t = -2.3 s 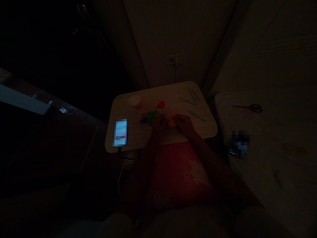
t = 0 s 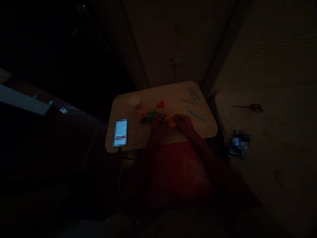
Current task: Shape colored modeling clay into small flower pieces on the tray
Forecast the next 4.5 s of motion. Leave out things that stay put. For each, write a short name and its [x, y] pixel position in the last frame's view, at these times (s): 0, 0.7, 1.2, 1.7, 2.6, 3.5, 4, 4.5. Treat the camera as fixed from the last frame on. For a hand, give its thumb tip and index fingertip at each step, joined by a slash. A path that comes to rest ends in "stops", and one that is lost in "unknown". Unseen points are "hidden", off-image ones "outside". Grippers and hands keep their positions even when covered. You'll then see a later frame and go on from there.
right hand: [172, 117]/[173, 123] [174, 115]/[176, 121] [180, 111]/[179, 117] unknown

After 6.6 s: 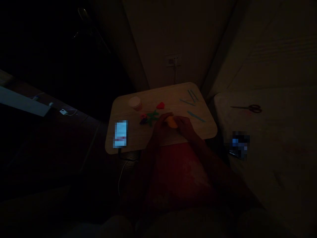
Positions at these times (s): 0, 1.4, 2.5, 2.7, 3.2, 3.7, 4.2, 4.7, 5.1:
left hand: [172, 125]/[171, 115] [176, 125]/[170, 122] [172, 121]/[171, 126] [169, 120]/[171, 126] [171, 121]/[170, 127] [167, 118]/[170, 127] [175, 122]/[173, 127] [176, 124]/[174, 125] [171, 119]/[171, 126]

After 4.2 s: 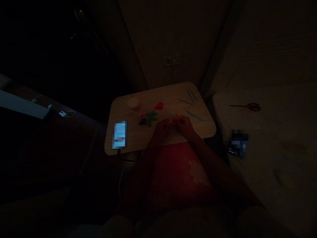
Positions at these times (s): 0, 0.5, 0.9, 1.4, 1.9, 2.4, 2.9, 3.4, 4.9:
left hand: [174, 122]/[172, 127] [175, 123]/[173, 125] [170, 119]/[170, 126] [171, 121]/[169, 118] [170, 120]/[167, 118] [171, 121]/[171, 121] [166, 118]/[166, 127] [172, 122]/[171, 121] [170, 122]/[169, 124]

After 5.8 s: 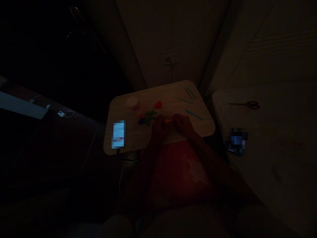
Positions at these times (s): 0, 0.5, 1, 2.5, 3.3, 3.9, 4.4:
left hand: [171, 121]/[170, 121] [168, 120]/[166, 127] [170, 121]/[170, 121] [164, 117]/[163, 114] [170, 119]/[164, 115] [169, 121]/[169, 125] [170, 119]/[169, 119]
right hand: [173, 118]/[173, 123] [171, 120]/[171, 122] [173, 119]/[172, 123] [170, 119]/[171, 120] [171, 119]/[173, 118] [172, 119]/[172, 122] [176, 114]/[175, 116]

